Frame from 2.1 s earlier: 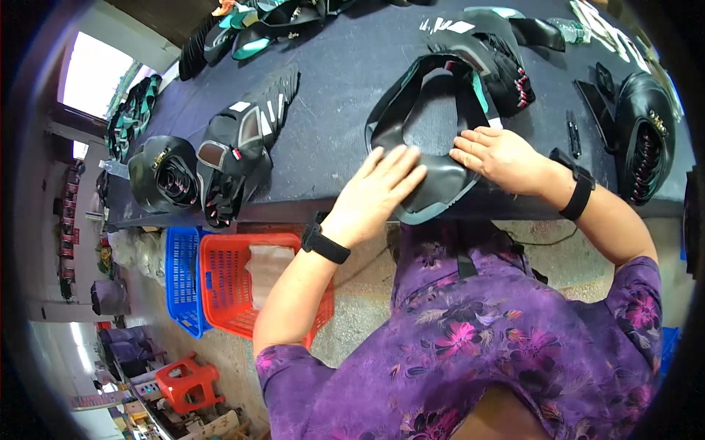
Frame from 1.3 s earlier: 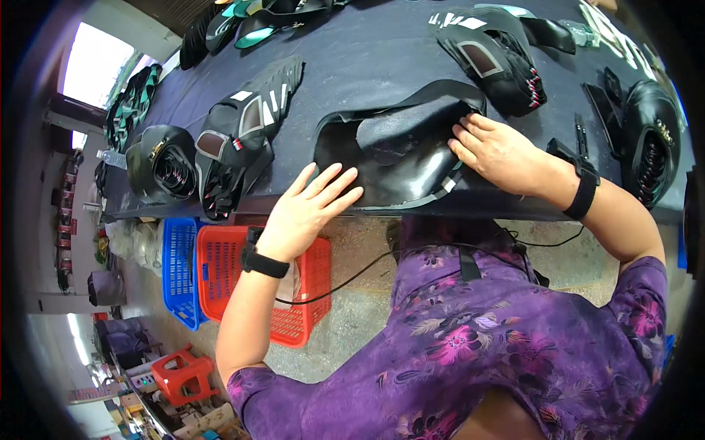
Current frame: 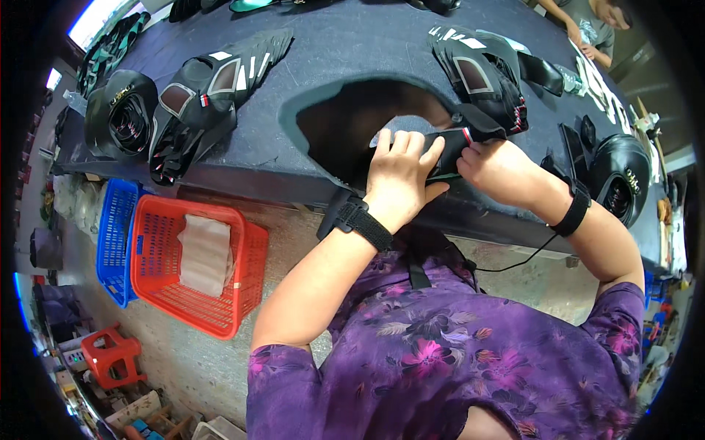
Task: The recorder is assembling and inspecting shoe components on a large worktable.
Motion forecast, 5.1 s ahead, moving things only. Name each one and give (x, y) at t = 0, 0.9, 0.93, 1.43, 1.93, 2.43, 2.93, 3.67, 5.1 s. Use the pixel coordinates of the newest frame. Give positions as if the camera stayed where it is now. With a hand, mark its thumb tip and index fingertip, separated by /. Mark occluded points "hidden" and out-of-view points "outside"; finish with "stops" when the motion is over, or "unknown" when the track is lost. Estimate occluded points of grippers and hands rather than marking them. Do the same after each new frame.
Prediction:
black shoe upper with gold buckle: (380, 121) (414, 119) (415, 120) (419, 101) (422, 99) (426, 70) (411, 134) (402, 128) (538, 42)
left hand: (442, 187)/(435, 139) (438, 187)/(458, 157) (439, 187)/(458, 157) (457, 186)/(460, 139) (447, 179)/(467, 154) (443, 160)/(441, 157) (333, 187)/(328, 173) (350, 245)/(326, 236) (473, 177)/(459, 105)
right hand: (474, 174)/(477, 170) (488, 167)/(482, 155) (488, 167)/(483, 154) (492, 165)/(493, 156) (490, 166)/(487, 155) (478, 171)/(475, 161) (433, 216)/(424, 167) (457, 193)/(461, 162) unknown

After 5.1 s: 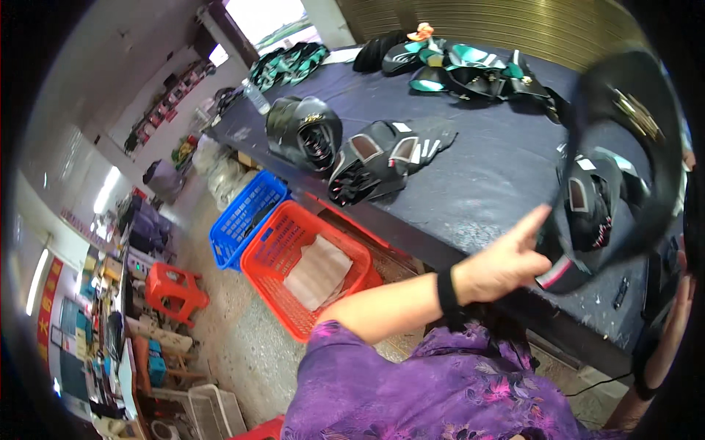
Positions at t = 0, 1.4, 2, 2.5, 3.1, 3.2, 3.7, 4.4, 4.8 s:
black shoe upper with gold buckle: (622, 165) (308, 119) (310, 114) stops
left hand: (543, 266)/(551, 216) (302, 139)/(311, 139) (214, 103)/(249, 71) (305, 307)/(343, 286) (511, 280)/(517, 271) (505, 279)/(512, 269) (488, 289)/(496, 281) (499, 341)/(506, 333) (502, 348)/(509, 338)

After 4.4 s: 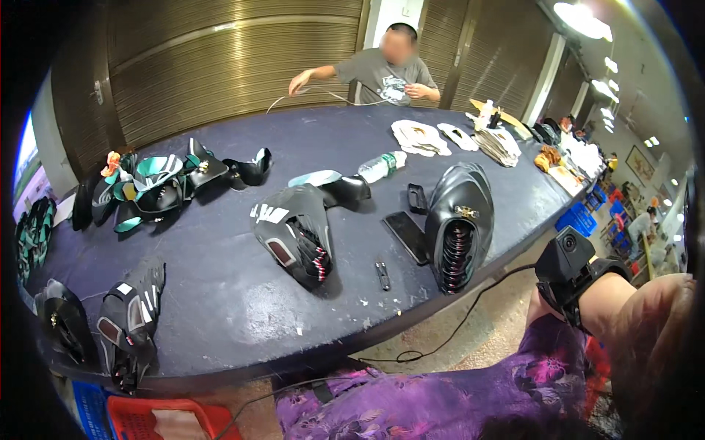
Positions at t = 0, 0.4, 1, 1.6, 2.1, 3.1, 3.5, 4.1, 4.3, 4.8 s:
black shoe upper with gold buckle: (338, 187) (338, 187) (338, 187) (338, 187) (338, 187) (339, 187) (398, 136) (233, 277) (236, 286) (233, 296)
right hand: (635, 249)/(644, 228) (615, 252)/(625, 229) (616, 344)/(644, 309) (586, 365)/(534, 405) (619, 372)/(598, 417) (356, 191)/(359, 182) (400, 119)/(400, 125) (294, 284)/(303, 305) (287, 310)/(281, 318) (329, 280)/(328, 270)

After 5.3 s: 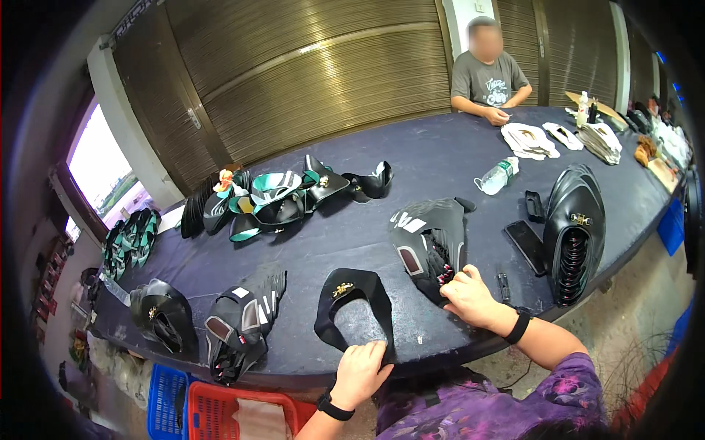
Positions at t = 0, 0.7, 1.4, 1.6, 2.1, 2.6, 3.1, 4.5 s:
black shoe upper with gold buckle: (355, 308) (287, 298) (354, 305) (348, 308) (358, 308) (357, 302) (371, 314) (392, 317)
black shoe lining with brown patch: (428, 247) (357, 202) (318, 334) (318, 334) (318, 334) (322, 323) (334, 338) (383, 360)
left hand: (390, 365)/(384, 343) (293, 336)/(272, 306) (363, 391)/(359, 371) (380, 391)/(383, 373) (376, 372)/(362, 348) (371, 376)/(360, 343) (377, 380)/(366, 358) (376, 368)/(372, 354)
right hand: (447, 306)/(446, 296) (366, 195)/(358, 188) (373, 290)/(351, 292) (371, 278)/(352, 269) (363, 289)/(348, 277) (367, 345)/(364, 342) (386, 368)/(373, 358) (386, 359)/(377, 347)

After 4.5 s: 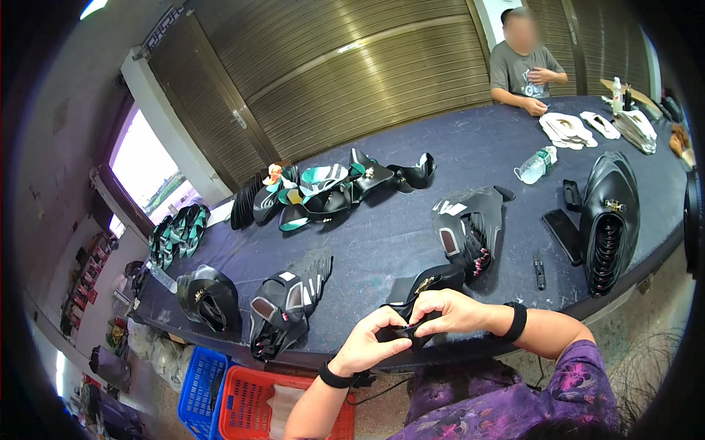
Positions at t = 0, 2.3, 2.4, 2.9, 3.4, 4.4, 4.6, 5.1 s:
black shoe upper with gold buckle: (427, 295) (431, 298) (432, 299) (438, 302) (431, 309) (436, 316) (432, 317) (429, 311)
black shoe lining with brown patch: (400, 301) (401, 302) (402, 303) (400, 306) (399, 309) (407, 315) (404, 317) (405, 321)
left hand: (409, 345)/(406, 331) (415, 361)/(405, 352) (415, 364)/(405, 354) (418, 376)/(407, 368) (408, 363)/(398, 360) (419, 373)/(404, 372) (412, 370)/(398, 371) (408, 376)/(399, 372)
right hand: (419, 337)/(411, 324) (420, 341)/(412, 336) (421, 339)/(413, 336) (417, 346)/(416, 343) (432, 345)/(424, 332) (442, 353)/(432, 338) (443, 350)/(436, 333) (436, 341)/(437, 328)

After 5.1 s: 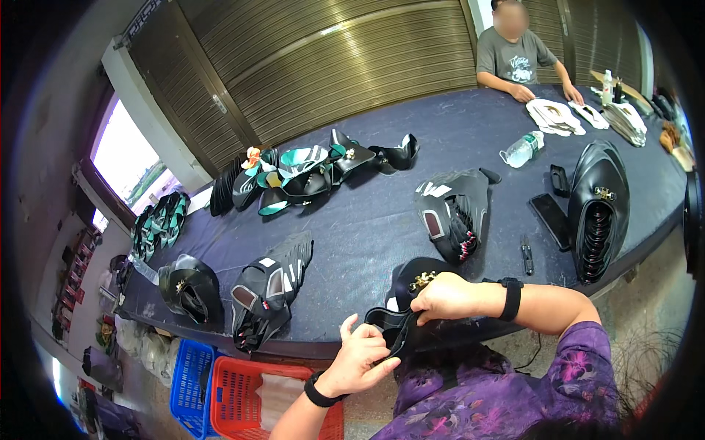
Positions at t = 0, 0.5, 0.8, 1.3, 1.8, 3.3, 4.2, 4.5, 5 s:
black shoe upper with gold buckle: (414, 297) (397, 310) (398, 307) (379, 303) (385, 327) (440, 336) (438, 334) (432, 332) (382, 266)
black shoe lining with brown patch: (391, 312) (384, 304) (384, 299) (373, 301) (390, 325) (446, 325) (434, 324) (427, 326) (373, 294)
left hand: (394, 365)/(386, 361) (396, 352)/(388, 348) (398, 349)/(388, 346) (311, 321)/(328, 311) (328, 351)/(347, 338) (390, 351)/(406, 350) (379, 355)/(394, 351) (365, 351)/(384, 345) (406, 348)/(384, 353)
right hand: (422, 328)/(423, 314) (422, 323)/(427, 310) (426, 325)/(430, 308) (439, 286)/(435, 278) (435, 313)/(442, 312) (467, 312)/(463, 302) (459, 302)/(446, 300) (456, 287)/(445, 280) (454, 315)/(446, 312)

